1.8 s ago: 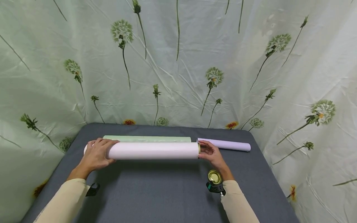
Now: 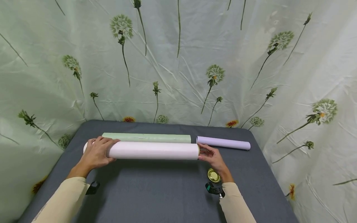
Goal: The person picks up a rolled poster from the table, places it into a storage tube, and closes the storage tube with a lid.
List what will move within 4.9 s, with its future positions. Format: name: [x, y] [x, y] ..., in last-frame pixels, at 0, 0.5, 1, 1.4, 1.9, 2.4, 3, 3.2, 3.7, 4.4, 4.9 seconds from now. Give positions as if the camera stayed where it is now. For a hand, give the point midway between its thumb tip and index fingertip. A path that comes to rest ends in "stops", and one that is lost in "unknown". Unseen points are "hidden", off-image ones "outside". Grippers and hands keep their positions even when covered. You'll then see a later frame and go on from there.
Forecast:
right hand: [196, 151] [196, 153] [195, 154] [195, 155] [195, 156] [196, 156] [196, 153] [194, 152] [190, 149] [182, 150] [174, 151]

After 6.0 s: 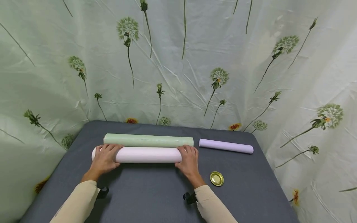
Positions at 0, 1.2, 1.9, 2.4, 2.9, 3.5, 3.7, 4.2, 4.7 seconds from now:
left hand: [118, 156] [121, 159] [121, 159] [121, 159] [125, 154] [126, 139] [126, 137] [126, 139] [128, 140]
right hand: [175, 157] [173, 160] [173, 160] [173, 160] [175, 158] [200, 147] [211, 144] [230, 145] [232, 147]

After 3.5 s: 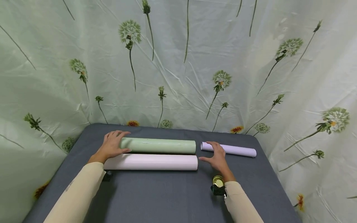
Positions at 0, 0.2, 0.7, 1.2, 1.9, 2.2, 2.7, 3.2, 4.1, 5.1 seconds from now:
right hand: [202, 151] [214, 147] [232, 148] [235, 150] [234, 152] [234, 152] [235, 152] [234, 152] [234, 152] [238, 150]

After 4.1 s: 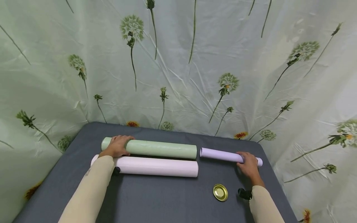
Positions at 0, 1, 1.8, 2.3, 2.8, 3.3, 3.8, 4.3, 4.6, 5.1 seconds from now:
green storage tube: [150, 148] [149, 148] [146, 144] [143, 140] [142, 138] [142, 137] stops
lavender rolled poster: [231, 157] [234, 155] [235, 151] [234, 149] [233, 147] [232, 147] [230, 146] [228, 146] [226, 145] [222, 146]
left hand: [130, 147] [130, 147] [125, 143] [121, 140] [120, 137] [120, 137] [121, 137] stops
right hand: [237, 159] [241, 158] [241, 154] [241, 152] [240, 149] [239, 148] [236, 149] [235, 148] [233, 147] [230, 148]

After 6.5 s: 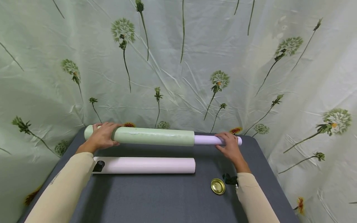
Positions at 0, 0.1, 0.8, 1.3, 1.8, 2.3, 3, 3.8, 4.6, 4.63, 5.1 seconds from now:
lavender rolled poster: [209, 140] [208, 140] [203, 141] [200, 140] [197, 141] [197, 141] [198, 141] [198, 142] [199, 142] stops
right hand: [214, 142] [213, 142] [209, 142] [205, 142] [202, 142] [198, 143] [194, 142] [193, 143] [195, 142] [195, 142] [210, 139]

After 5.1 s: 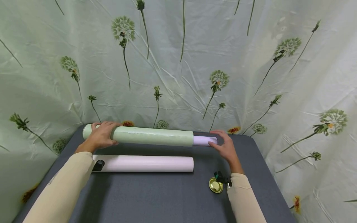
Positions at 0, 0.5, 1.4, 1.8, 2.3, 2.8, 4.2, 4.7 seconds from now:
right hand: [208, 138] [218, 140] [216, 142] [216, 142] [214, 141] [212, 141] [204, 141] [200, 142]

